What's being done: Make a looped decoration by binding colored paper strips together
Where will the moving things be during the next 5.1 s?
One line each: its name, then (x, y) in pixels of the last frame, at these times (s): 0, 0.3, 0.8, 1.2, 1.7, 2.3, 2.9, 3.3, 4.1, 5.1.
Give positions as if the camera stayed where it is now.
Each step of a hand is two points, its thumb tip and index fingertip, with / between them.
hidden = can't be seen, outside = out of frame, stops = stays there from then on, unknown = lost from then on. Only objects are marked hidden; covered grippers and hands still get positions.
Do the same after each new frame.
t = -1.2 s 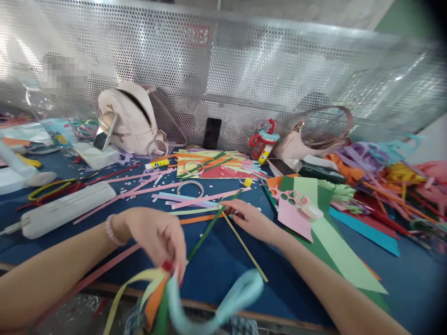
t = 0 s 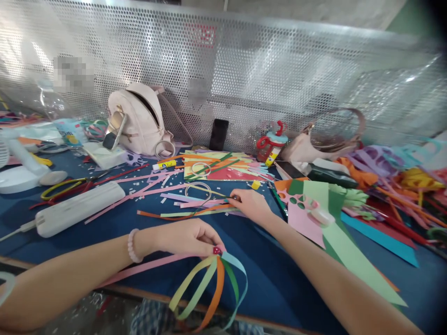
bundle of multicolored paper strips: (215, 270) (217, 267) (213, 255) (213, 257) (213, 260) (213, 262) (213, 263) (213, 263) (204, 239) (204, 239)
lavender paper strip: hidden hidden hidden hidden (197, 205) (197, 205) (197, 205) (197, 205) (232, 207) (231, 213)
dark green paper strip: (199, 211) (207, 207) (205, 208) (205, 209) (206, 213) (214, 206) (210, 205) (221, 207) hidden hidden
orange paper strip: (178, 215) (182, 214) (180, 207) (186, 203) (187, 210) (192, 209) (193, 207) (198, 200) stops
pale yellow paper strip: (192, 213) (195, 213) (211, 189) (213, 192) (205, 197) (208, 194) (213, 196) stops
pale green paper strip: hidden hidden hidden hidden hidden (216, 220) (216, 220) (216, 213) (221, 204) (241, 198)
left hand: (222, 255)/(226, 260) (221, 252)/(225, 256) (213, 232)/(217, 236) (213, 234)/(216, 239) (214, 238)/(219, 245) (212, 239)/(220, 247) (213, 239)/(220, 246) (213, 239)/(219, 245) (208, 213)/(210, 216) (207, 213)/(208, 217)
right hand: (229, 199)/(231, 201) (235, 199)/(229, 199) (235, 204)/(225, 205) (234, 208)/(228, 211) (238, 210)/(231, 211) (238, 209)/(227, 203) (249, 224)/(241, 224) (257, 204)/(247, 205) (263, 202)/(262, 205) (284, 186)/(281, 186)

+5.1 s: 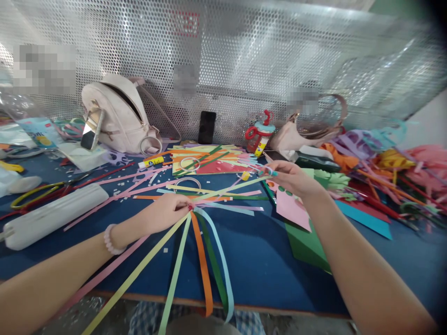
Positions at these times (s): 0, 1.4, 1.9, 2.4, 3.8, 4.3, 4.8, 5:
bundle of multicolored paper strips: (191, 234) (198, 250) (196, 249) (197, 250) (197, 253) (197, 251) (197, 245) (197, 244)
lavender paper strip: (218, 206) (215, 233) (211, 232) (211, 230) (210, 229) (219, 220) (208, 210) (206, 206)
pale green paper strip: (227, 190) (205, 198) stops
left hand: (193, 209)/(196, 212) (204, 224)/(203, 232) (196, 220)/(191, 232) (198, 223)/(190, 234) (199, 225)/(197, 236) (199, 221)/(195, 233) (201, 214)/(207, 218) (201, 213)/(209, 211)
right hand: (268, 174)/(267, 175) (215, 215)/(209, 216) (212, 219)/(203, 218) (212, 219)/(204, 219) (211, 218)/(205, 221) (221, 196)/(222, 203) (208, 218)/(215, 215) (211, 215)/(212, 207)

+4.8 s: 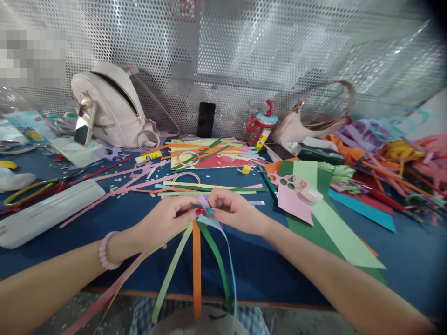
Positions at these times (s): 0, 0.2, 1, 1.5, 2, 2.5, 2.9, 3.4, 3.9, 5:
bundle of multicolored paper strips: (196, 242) (195, 241) (198, 254) (197, 254) (196, 255) (197, 256) (197, 258) (213, 222) (239, 184) (202, 188)
lavender paper strip: (207, 206) (205, 201) (218, 204) (220, 194) (221, 193) (223, 194) (223, 194) hidden hidden hidden
left hand: (200, 210)/(206, 214) (200, 209)/(208, 206) (202, 233)/(210, 207) (198, 235)/(209, 200) (199, 235)/(207, 199) (197, 236)/(209, 200) (196, 239)/(211, 197) (190, 205)/(209, 197) (147, 164)/(153, 176) (205, 227)/(217, 204)
right hand: (207, 214)/(215, 211) (210, 210)/(211, 203) (218, 210)/(206, 216) (208, 220)/(214, 223) (209, 227)/(212, 230) (210, 228)/(212, 232) (204, 234)/(210, 235) (225, 203)/(224, 203) (254, 163)/(253, 167) (214, 190)/(221, 193)

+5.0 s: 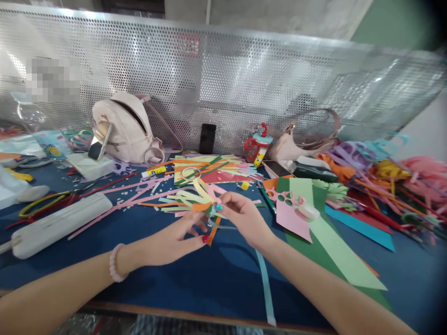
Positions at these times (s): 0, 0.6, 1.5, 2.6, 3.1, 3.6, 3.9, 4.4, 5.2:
bundle of multicolored paper strips: (205, 203) (198, 212) (193, 201) (177, 183) (173, 181) (179, 181) stops
lavender paper strip: hidden (214, 232) (204, 238) (177, 225) (174, 225) (177, 228) stops
dark green paper strip: (198, 204) (198, 204) (198, 204) (198, 204) (198, 204) (198, 204) (207, 205) stops
left hand: (208, 239)/(218, 218) (207, 227)/(217, 217) (197, 206)/(197, 206) (181, 186)/(183, 184) (178, 182)/(179, 181) (182, 188)/(184, 184) (182, 188)/(185, 186) (181, 185)/(185, 183) (184, 188)/(188, 187)
right hand: (216, 205)/(222, 207) (208, 221)/(212, 225) (212, 212)/(210, 216) (232, 202)/(226, 205) (230, 202)/(226, 201) (225, 207)/(221, 211) (226, 205)/(228, 210) (228, 204)/(224, 204) (222, 205)/(221, 209)

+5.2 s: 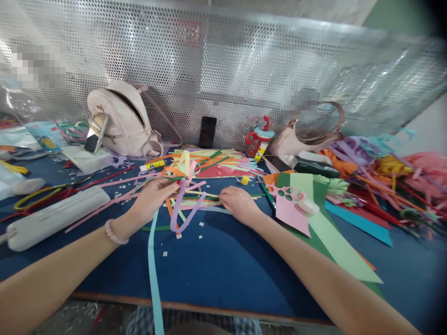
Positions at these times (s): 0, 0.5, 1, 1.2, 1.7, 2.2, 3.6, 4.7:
bundle of multicolored paper strips: (180, 176) (178, 174) (179, 176) (181, 176) (178, 178) (178, 171) (185, 195) (186, 195)
lavender paper strip: (176, 224) (179, 224) (198, 207) (199, 207) (207, 204) (210, 198) (221, 195) (220, 195)
dark green paper strip: (207, 199) (213, 201) (226, 163) (217, 165) (198, 191) (195, 202) (203, 245) (202, 248)
left hand: (183, 182)/(187, 181) (181, 179)/(184, 180) (184, 186)/(182, 191) (186, 189)/(183, 190) (189, 191)/(185, 183) (189, 192)/(186, 175) (196, 219)/(202, 221) (197, 220)/(201, 222)
right hand: (221, 200)/(220, 203) (235, 190)/(231, 189) (262, 166)/(261, 166) (248, 173)/(248, 174) (220, 207)/(220, 207) (215, 224)/(215, 225) (208, 214)/(201, 216) (210, 214)/(202, 216)

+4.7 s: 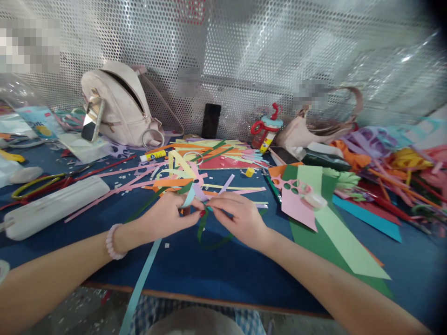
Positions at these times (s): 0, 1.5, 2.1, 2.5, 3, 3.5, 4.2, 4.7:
bundle of multicolored paper strips: (189, 187) (185, 179) (193, 189) (199, 198) (203, 202) (200, 193) stops
lavender paper strip: (225, 187) (218, 187) (207, 219) (206, 226) (214, 224) (192, 216) (193, 221) (194, 221)
dark green paper strip: (205, 242) (227, 209) (235, 213) (244, 215) (241, 213) (235, 203) (233, 208) (234, 208)
left hand: (199, 213)/(204, 215) (192, 186)/(191, 221) (191, 206)/(183, 225) (193, 225)/(183, 240) (206, 223)/(207, 227) (202, 202)/(204, 206) (199, 208)/(198, 222) (199, 208)/(199, 221)
right hand: (214, 207)/(205, 209) (224, 197)/(220, 218) (222, 196)/(222, 198) (222, 201)/(223, 201) (217, 207)/(217, 205) (216, 201)/(217, 203) (217, 205)/(219, 208) (218, 205)/(219, 209)

